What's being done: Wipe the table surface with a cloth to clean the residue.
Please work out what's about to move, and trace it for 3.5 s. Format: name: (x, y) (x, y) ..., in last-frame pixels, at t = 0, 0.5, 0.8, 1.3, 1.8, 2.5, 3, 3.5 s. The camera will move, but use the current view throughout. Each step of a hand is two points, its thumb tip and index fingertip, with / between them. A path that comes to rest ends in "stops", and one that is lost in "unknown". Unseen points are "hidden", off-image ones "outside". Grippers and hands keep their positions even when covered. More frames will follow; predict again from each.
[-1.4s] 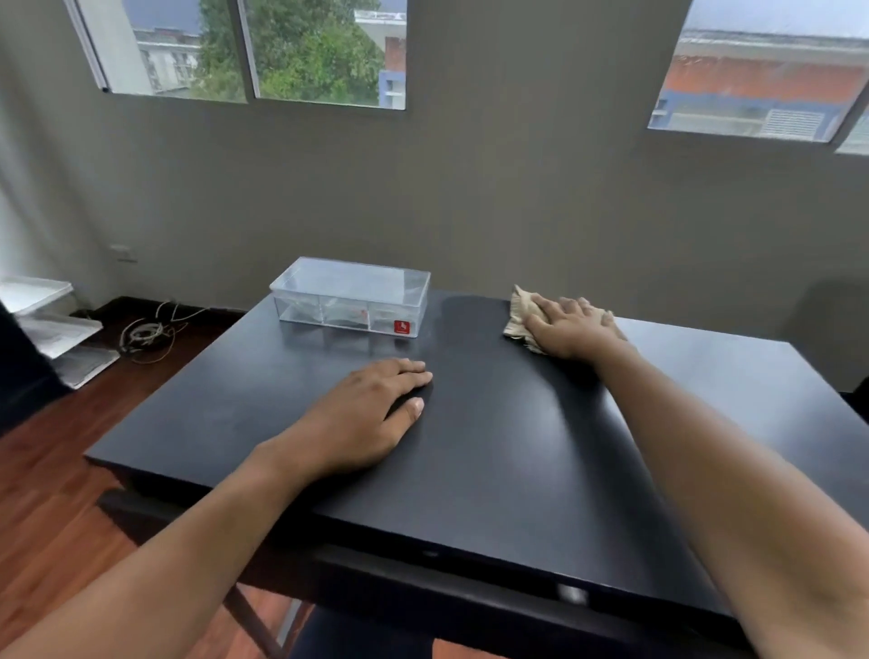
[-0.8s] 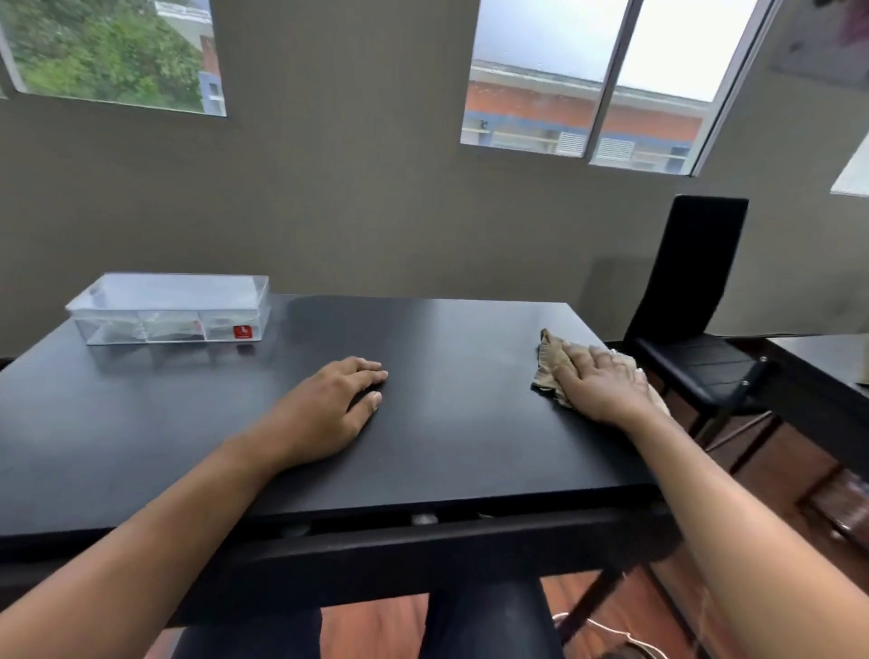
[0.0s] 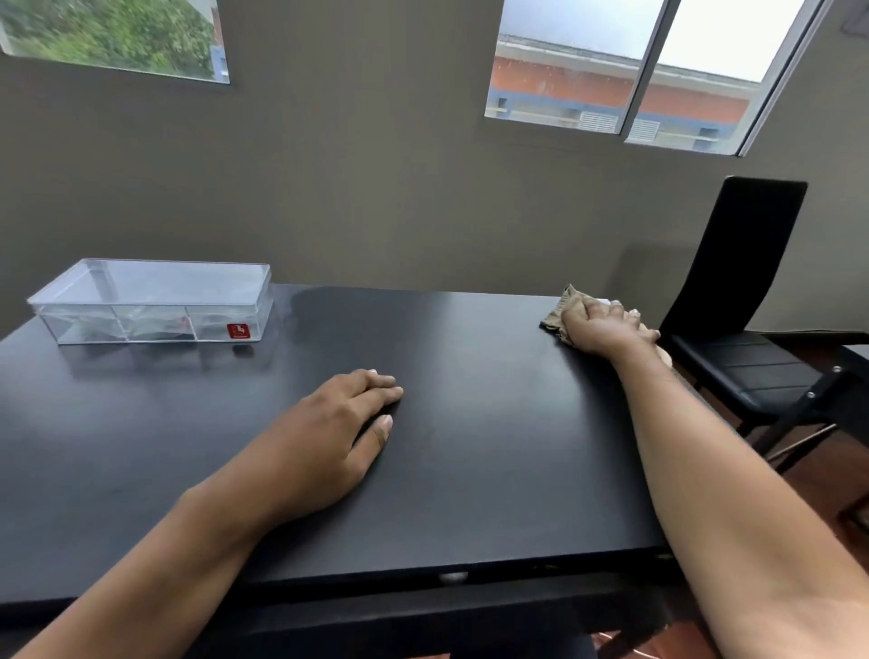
beige cloth: (595, 323) (570, 376) (629, 366) (460, 337) (653, 414) (500, 462) (654, 456) (669, 469)
left hand: (387, 416)/(402, 383) (384, 418)/(401, 382) (382, 419)/(398, 382) (380, 416)/(395, 386) (383, 422)/(397, 389) (464, 416)/(442, 406) (605, 370)/(587, 375) (621, 411)/(600, 370)
right hand: (579, 303)/(592, 300) (544, 378)/(540, 338) (605, 361)/(608, 338) (438, 346)/(439, 312) (618, 405)/(626, 365) (534, 419)/(535, 411) (723, 395)/(718, 398) (702, 408)/(704, 403)

